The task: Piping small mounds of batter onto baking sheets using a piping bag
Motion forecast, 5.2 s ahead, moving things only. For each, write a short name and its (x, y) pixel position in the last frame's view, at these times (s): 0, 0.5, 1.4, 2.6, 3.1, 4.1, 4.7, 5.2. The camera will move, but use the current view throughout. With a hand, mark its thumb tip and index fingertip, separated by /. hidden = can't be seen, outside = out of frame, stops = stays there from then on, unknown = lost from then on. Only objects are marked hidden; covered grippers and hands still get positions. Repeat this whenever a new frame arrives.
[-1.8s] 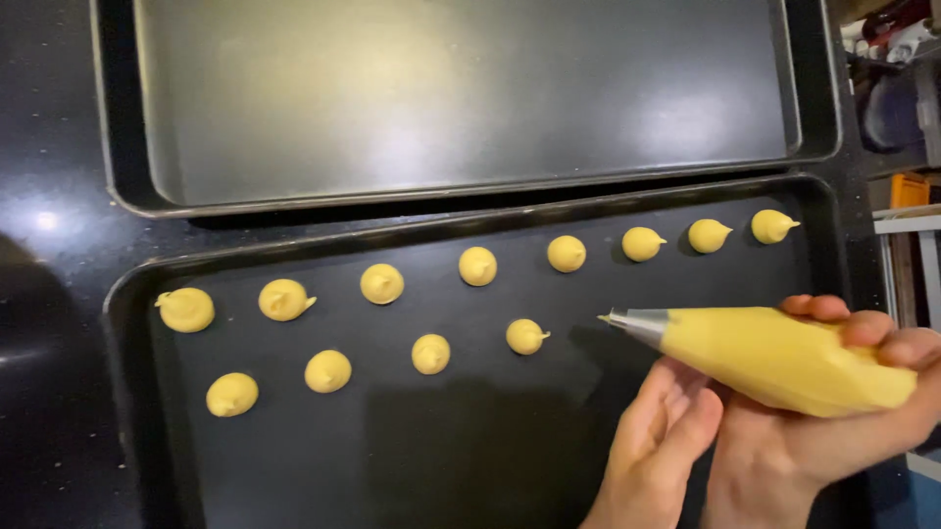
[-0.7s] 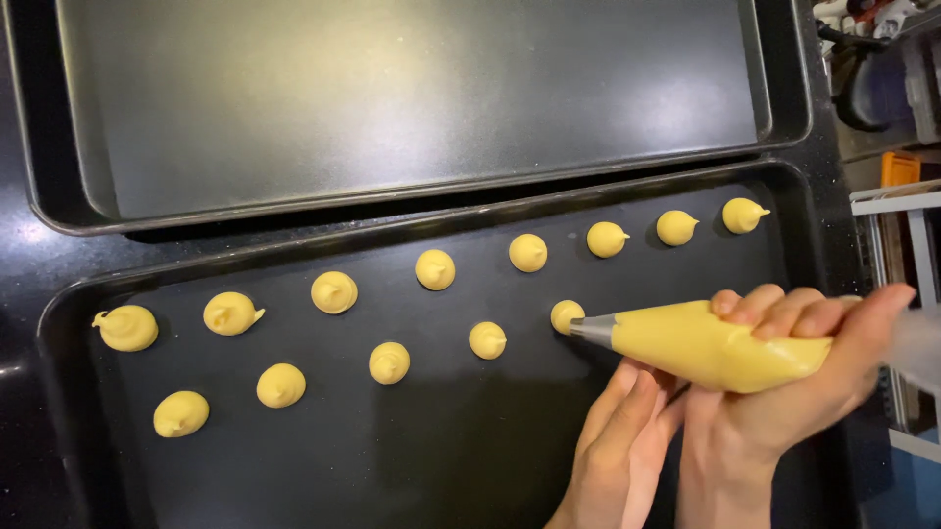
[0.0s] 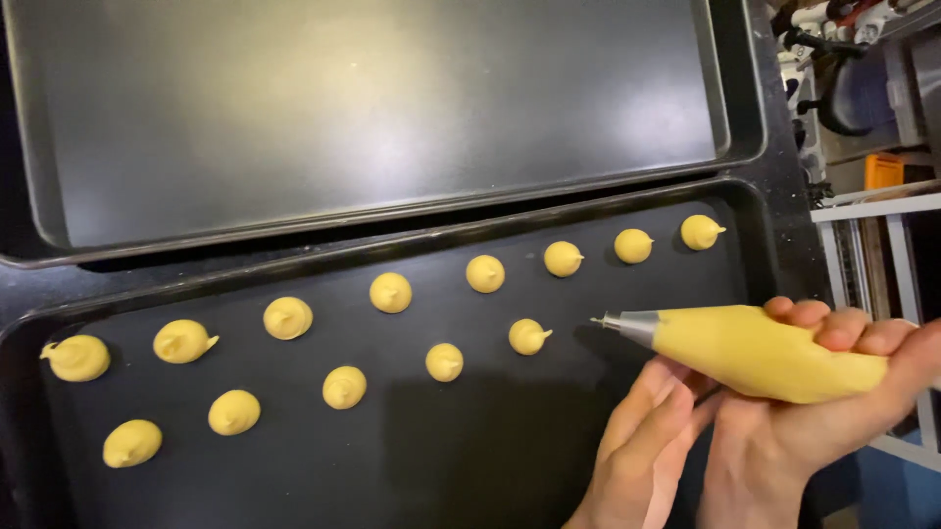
piping bag of yellow batter: (765, 353) (757, 364) (762, 338) (833, 345) (851, 332) outside outside outside
left hand: (690, 383)/(723, 321) (693, 375)/(728, 333) (710, 368)/(725, 318) (796, 368)/(810, 325) (809, 371)/(798, 322) (341, 73)/(338, 257) outside outside
right hand: outside/(863, 351) outside/(833, 387) (930, 300)/(834, 345) outside/(914, 364) outside/(933, 354) unknown

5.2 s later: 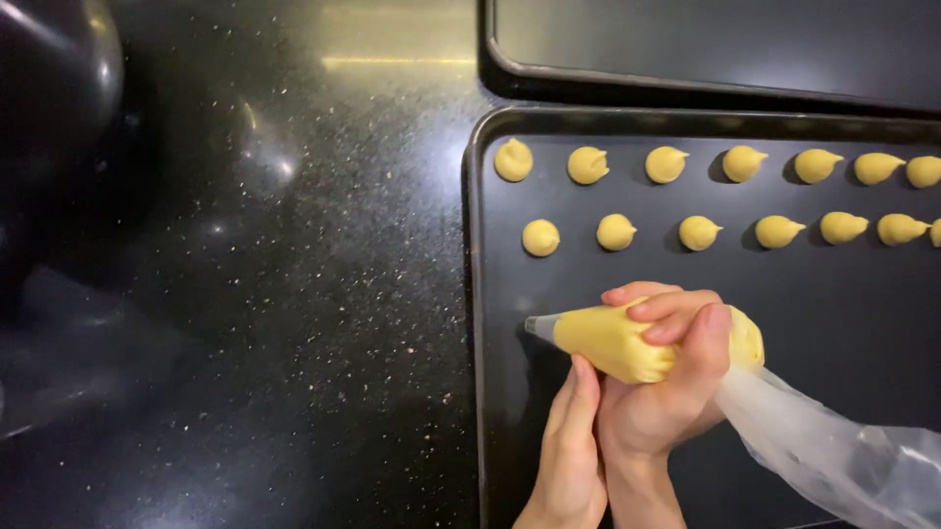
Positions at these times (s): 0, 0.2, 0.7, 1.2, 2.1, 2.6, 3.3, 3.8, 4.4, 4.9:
piping bag of yellow batter: (640, 344) (624, 342) (639, 350) (643, 327) (700, 333) (715, 337) (737, 327) (790, 340) (804, 337) (807, 326)
left hand: (580, 361)/(619, 329) (576, 357)/(616, 327) (588, 365)/(631, 329) (575, 364)/(608, 311) (641, 345)/(682, 321) (657, 351)/(695, 327) (714, 371)/(704, 315) (768, 362)/(769, 316) (780, 362)/(784, 313) (781, 374)/(776, 314)
right hand: (716, 315)/(656, 349) (707, 312)/(646, 349) (749, 326)/(674, 364) (746, 279)/(682, 328) (804, 299)/(737, 344) (835, 308)/(761, 354) (863, 289)/(783, 330) (917, 311)/(831, 353) outside/(850, 356) outside/(873, 324)

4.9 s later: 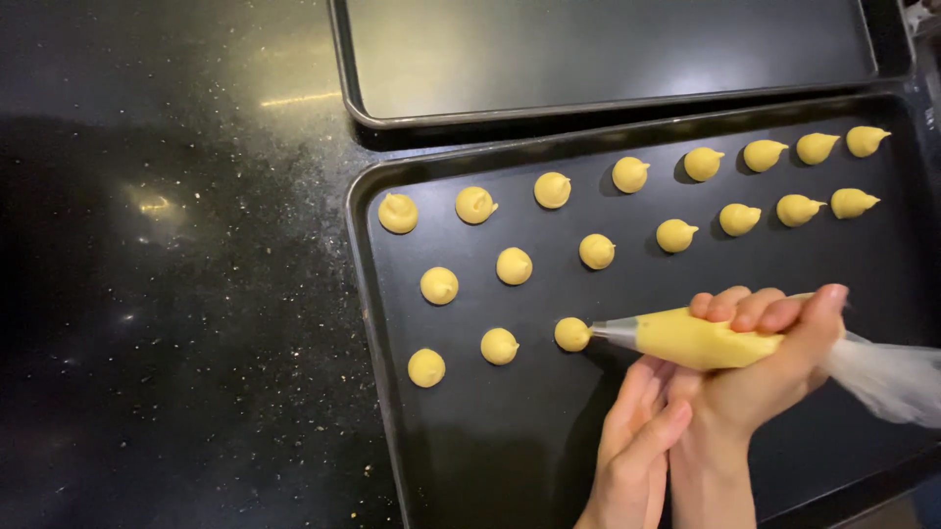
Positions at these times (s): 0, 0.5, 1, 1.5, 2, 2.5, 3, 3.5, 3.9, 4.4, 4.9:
piping bag of yellow batter: (713, 339) (827, 340) (817, 325) (811, 322) (812, 311) (896, 297) (895, 303) (891, 286) (905, 282) outside outside
left hand: (684, 402)/(685, 330) (789, 403)/(775, 327) (797, 352)/(795, 302) (794, 360)/(781, 301) (789, 357)/(768, 302) (866, 331)/(846, 292) (886, 334)/(870, 288) (880, 335)/(845, 279) (886, 335)/(849, 290) outside/(912, 272) outside/(940, 276)
right hand: (835, 293)/(770, 330) outside/(889, 333) outside/(854, 325) outside/(853, 323) outside/(854, 306) outside/(937, 295) outside/(938, 307) outside outside outside outside

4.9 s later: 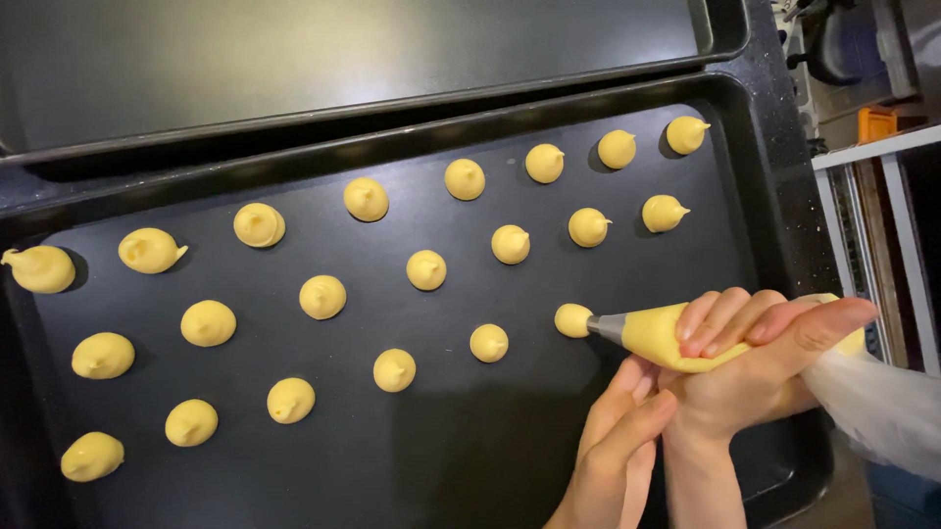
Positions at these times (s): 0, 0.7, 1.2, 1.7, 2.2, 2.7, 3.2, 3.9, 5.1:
piping bag of yellow batter: (706, 341) (703, 320) (774, 300) (785, 308) (783, 285) (845, 283) (860, 270) (878, 266) hidden
left hand: (672, 393)/(693, 326) (655, 389)/(666, 319) (745, 355)/(751, 304) (756, 361)/(764, 307) (744, 356)/(743, 293) (805, 363)/(777, 302) (825, 329)/(808, 287) (820, 333)/(809, 288) unknown
right hand: (866, 330)/(759, 337) (860, 289)/(752, 309) outside/(836, 276) outside/(849, 296) outside/(845, 254) outside outside/(914, 244) outside/(932, 243) unknown

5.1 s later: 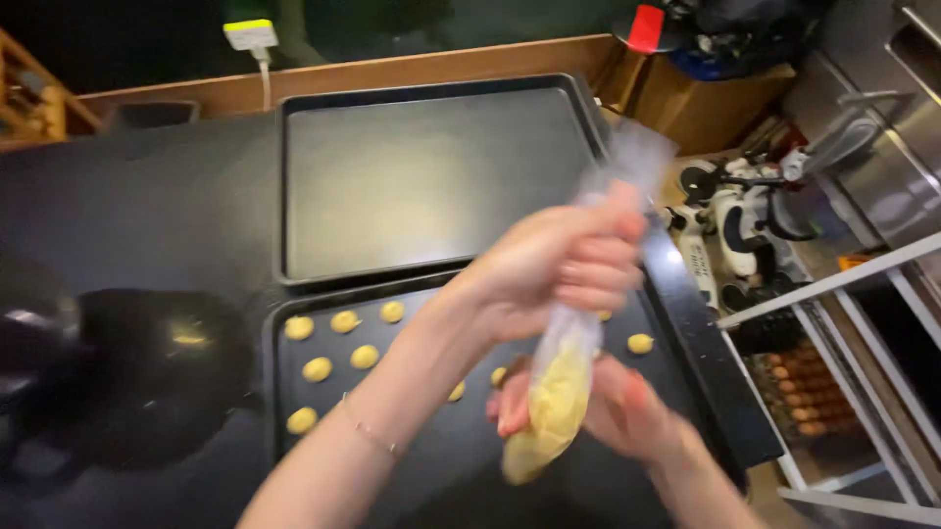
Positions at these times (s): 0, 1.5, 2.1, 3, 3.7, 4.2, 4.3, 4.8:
piping bag of yellow batter: (559, 379) (342, 468) (314, 468) (313, 471) (328, 463) (378, 451) stops
left hand: (634, 204)/(618, 237) outside outside/(327, 481) outside/(321, 486) outside/(336, 486) (358, 527)/(384, 472) outside/(383, 472) outside/(380, 473)
right hand: (645, 391)/(518, 425) (357, 435)/(339, 466) (329, 434)/(313, 475) (327, 431)/(316, 478) (346, 426)/(335, 463) (391, 422)/(381, 460) (392, 423)/(380, 462) (392, 427)/(380, 469)

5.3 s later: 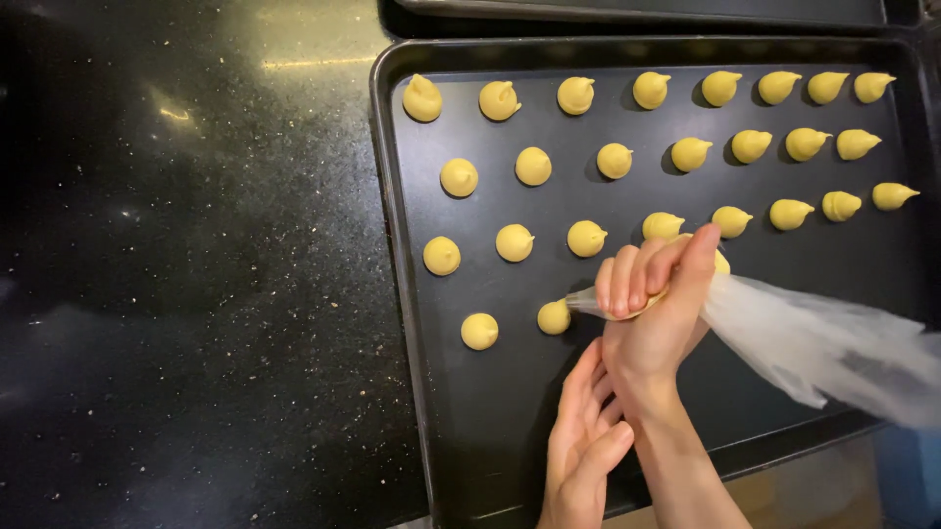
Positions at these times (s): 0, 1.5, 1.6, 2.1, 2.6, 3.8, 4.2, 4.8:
piping bag of yellow batter: (665, 287) (693, 294) (780, 316) outside (766, 363) (651, 264) (670, 307) (832, 335)
left hand: (624, 426)/(600, 342) (635, 419)/(637, 356) (658, 440)/(678, 403) unknown
right hand: (714, 232)/(658, 295) (664, 246)/(658, 299) (754, 270)/(750, 283) outside (853, 299)/(759, 353) (639, 216)/(614, 287) (654, 264)/(633, 328) outside/(840, 350)

